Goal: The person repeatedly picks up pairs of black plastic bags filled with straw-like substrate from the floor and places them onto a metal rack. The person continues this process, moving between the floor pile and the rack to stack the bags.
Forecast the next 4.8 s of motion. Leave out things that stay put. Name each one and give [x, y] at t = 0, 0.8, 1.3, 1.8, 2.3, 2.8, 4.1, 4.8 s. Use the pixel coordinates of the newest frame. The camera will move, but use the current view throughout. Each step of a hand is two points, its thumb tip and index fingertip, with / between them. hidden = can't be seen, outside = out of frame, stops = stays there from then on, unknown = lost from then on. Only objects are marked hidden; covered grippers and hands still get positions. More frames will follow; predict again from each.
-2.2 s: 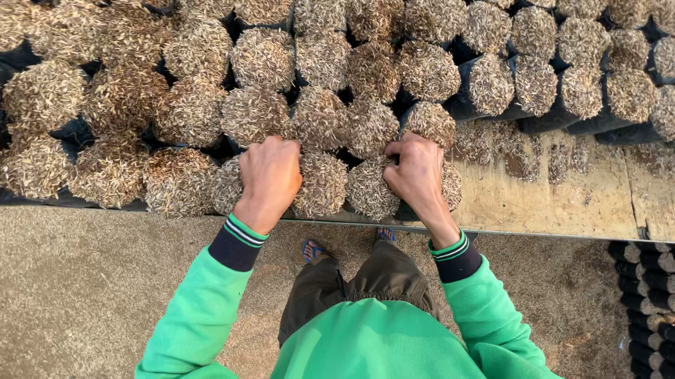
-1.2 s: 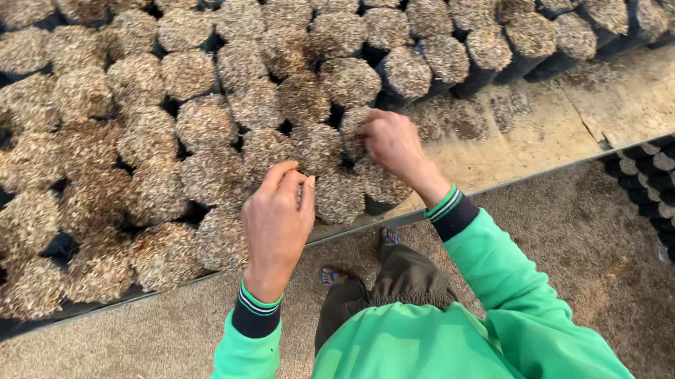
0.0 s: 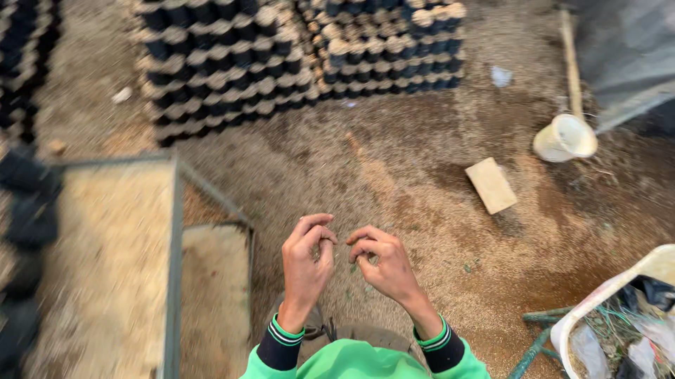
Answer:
bunch of four black substrate bags: hidden [329, 56] [329, 56] [329, 56] [329, 56] [324, 59] [326, 66] [319, 68]
bunch of four black substrate bags: hidden [370, 63] [370, 63] [370, 63] [370, 63] outside outside outside
left hand: [326, 237]/[330, 234] [420, 17]/[422, 7] outside outside outside outside outside [336, 4]/[338, 4]
right hand: [362, 257]/[353, 254] [432, 46]/[443, 30] outside outside outside outside outside outside

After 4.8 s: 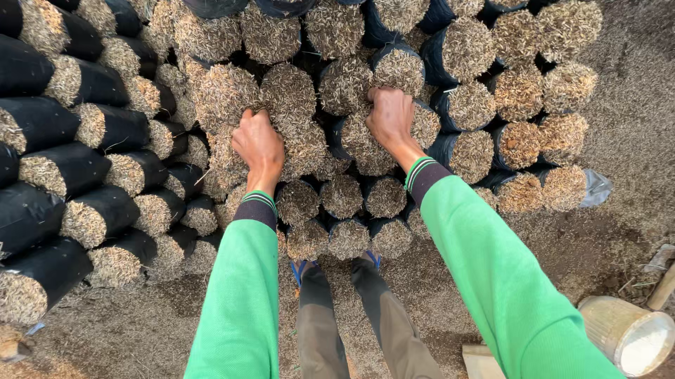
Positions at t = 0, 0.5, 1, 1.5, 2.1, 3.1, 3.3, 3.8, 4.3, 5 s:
bunch of four black substrate bags: [262, 123] [276, 263] outside outside outside outside outside outside outside outside
bunch of four black substrate bags: [382, 108] [415, 230] outside outside outside outside outside outside outside outside
left hand: [256, 130]/[264, 120] [280, 306]/[271, 286] outside outside outside outside outside outside outside outside
right hand: [385, 107]/[370, 92] [416, 232]/[406, 227] outside outside outside outside outside outside outside outside

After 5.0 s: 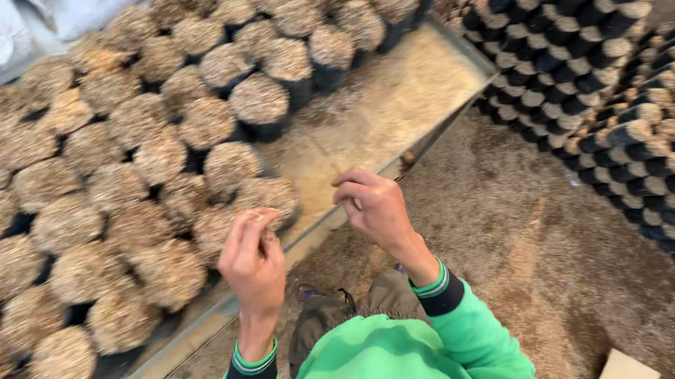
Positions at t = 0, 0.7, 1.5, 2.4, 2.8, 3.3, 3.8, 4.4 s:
left hand: [265, 230]/[273, 211] outside outside outside outside outside outside outside
right hand: [346, 196]/[339, 196] outside outside outside outside outside outside outside

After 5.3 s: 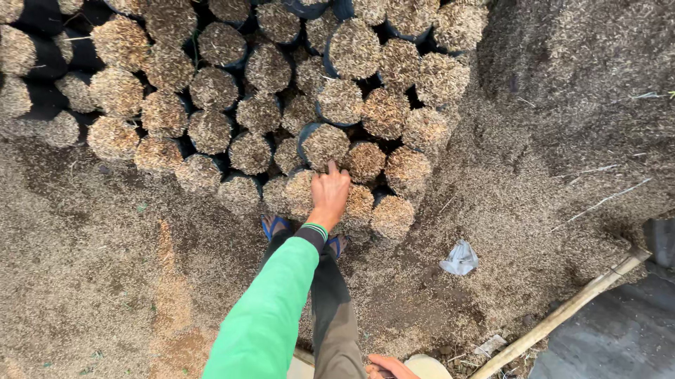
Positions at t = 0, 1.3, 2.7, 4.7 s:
bunch of four black substrate bags: [335, 176] [220, 222] [250, 227] outside
left hand: [336, 185]/[337, 180] [218, 241]/[220, 230] [245, 246]/[246, 235] outside
right hand: [373, 369]/[373, 354] [359, 94]/[362, 86] [364, 101]/[364, 86] unknown

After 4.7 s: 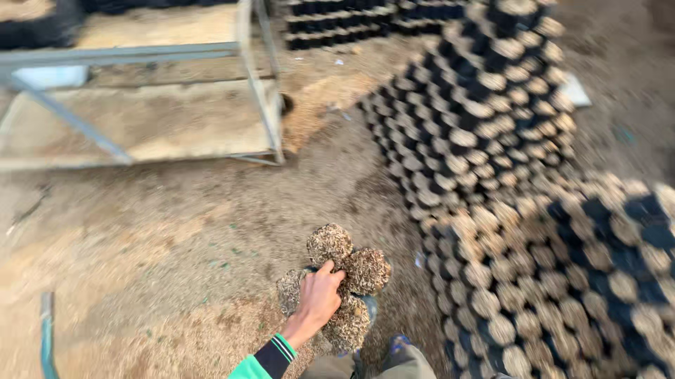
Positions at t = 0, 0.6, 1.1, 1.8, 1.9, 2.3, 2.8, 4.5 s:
bunch of four black substrate bags: [333, 286] [173, 211] [88, 85] outside outside outside outside hidden
bunch of four black substrate bags: hidden [360, 192] [195, 55] outside outside outside outside hidden
left hand: [328, 291]/[336, 282] [173, 222]/[176, 200] [93, 99]/[90, 79] outside [99, 1]/outside outside outside [181, 43]/[180, 48]

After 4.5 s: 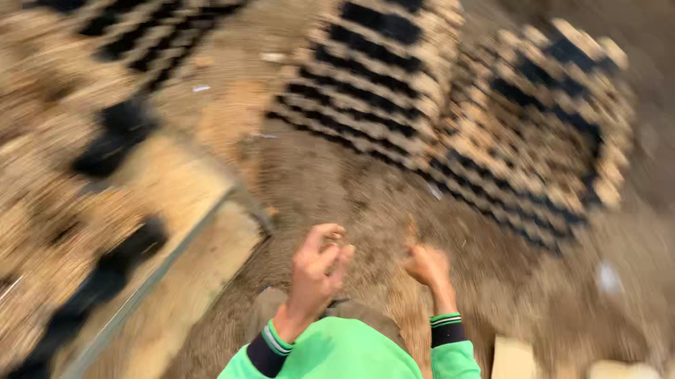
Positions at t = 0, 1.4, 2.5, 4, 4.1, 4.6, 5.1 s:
pair of black substrate bags: hidden [598, 191] [598, 191] [592, 194] [591, 193] [585, 161] [584, 150]
left hand: [351, 255]/[341, 260] outside outside [628, 204]/[628, 201] [628, 203]/[628, 200] [624, 183]/[624, 180] [601, 181]/[599, 180]
right hand: [402, 263]/[408, 243] outside/[672, 228] [658, 196]/[655, 195] [598, 196]/[598, 194] [598, 196]/[597, 195] [595, 164]/[592, 162] [593, 154]/[593, 150]

